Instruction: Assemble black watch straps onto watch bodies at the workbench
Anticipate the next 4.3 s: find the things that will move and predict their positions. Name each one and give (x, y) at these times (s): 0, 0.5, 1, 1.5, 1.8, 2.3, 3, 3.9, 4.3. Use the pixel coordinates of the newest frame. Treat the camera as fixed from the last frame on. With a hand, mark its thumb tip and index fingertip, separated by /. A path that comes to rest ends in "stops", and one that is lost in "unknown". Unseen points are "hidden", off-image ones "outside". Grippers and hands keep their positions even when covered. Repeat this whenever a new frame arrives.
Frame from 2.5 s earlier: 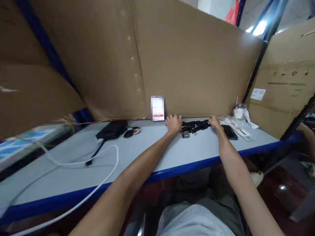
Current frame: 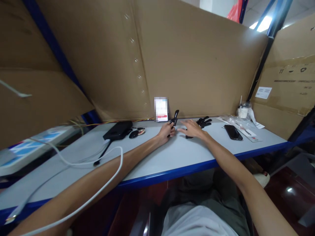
black watch with straps: (174, 121) (177, 125) (179, 126) stops
left hand: (177, 120)/(174, 124) (179, 126)/(178, 126) (182, 128)/(179, 127) (181, 129)/(180, 129) (180, 124)/(180, 128) (181, 124)/(182, 128) (178, 121)/(181, 128) stops

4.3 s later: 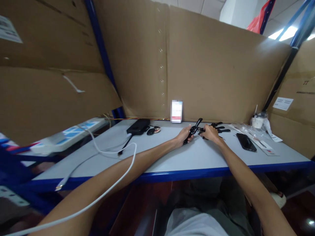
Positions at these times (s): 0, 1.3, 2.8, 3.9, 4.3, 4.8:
left hand: (193, 124)/(194, 133) (191, 127)/(191, 129) (195, 129)/(194, 133) (192, 131)/(191, 133) (194, 131)/(194, 133) (195, 130)/(193, 133)
right hand: (201, 135)/(203, 130) (199, 126)/(204, 127) (195, 129)/(197, 132) unknown

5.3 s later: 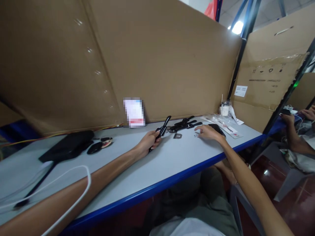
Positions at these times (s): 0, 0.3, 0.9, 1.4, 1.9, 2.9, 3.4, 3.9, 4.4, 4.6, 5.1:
small metal watch part: (196, 136) (193, 136) (188, 137) hidden hidden hidden hidden hidden hidden hidden hidden
left hand: (162, 132)/(159, 136) (164, 132)/(160, 136) (165, 132)/(162, 136) (164, 132)/(162, 136) (165, 134)/(161, 136) (163, 135)/(164, 134) (163, 136)/(162, 134) (163, 136)/(161, 135) (164, 138)/(163, 135) stops
right hand: (199, 136)/(195, 132) (195, 137)/(192, 137) (192, 136)/(188, 138) (165, 128)/(160, 129) (165, 132)/(159, 132) (163, 126)/(165, 123) (161, 128)/(161, 128) (161, 129)/(160, 130) (165, 130)/(161, 131) (165, 128)/(162, 130) (161, 129)/(162, 130)

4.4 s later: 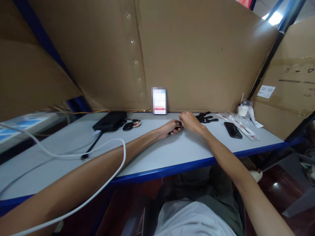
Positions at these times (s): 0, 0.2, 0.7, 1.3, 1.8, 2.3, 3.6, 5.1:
black watch with straps: (179, 127) (181, 125) (181, 125) (180, 124) (181, 124) (181, 125) (182, 124) (183, 121)

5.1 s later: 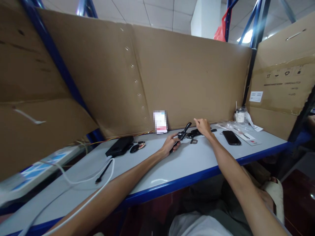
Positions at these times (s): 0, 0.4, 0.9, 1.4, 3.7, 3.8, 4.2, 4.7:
black watch with straps: (181, 136) (182, 134) (185, 136) (184, 137) (179, 142) stops
left hand: (182, 139)/(181, 137) (183, 136)/(181, 139) (184, 137)/(181, 143) (184, 138)/(180, 142) (181, 144)/(177, 146) (181, 144)/(176, 146) (180, 142)/(174, 146) (177, 141)/(177, 142)
right hand: (195, 119)/(196, 125) (198, 120)/(199, 125) (199, 120)/(200, 126) (198, 119)/(198, 123) (181, 143)/(185, 144) stops

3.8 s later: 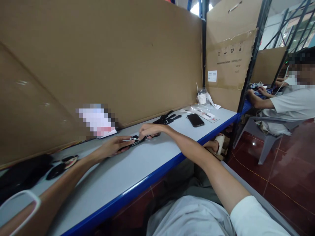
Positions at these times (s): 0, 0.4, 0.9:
left hand: (138, 141)/(135, 144) (137, 139)/(130, 146) (132, 139)/(134, 140)

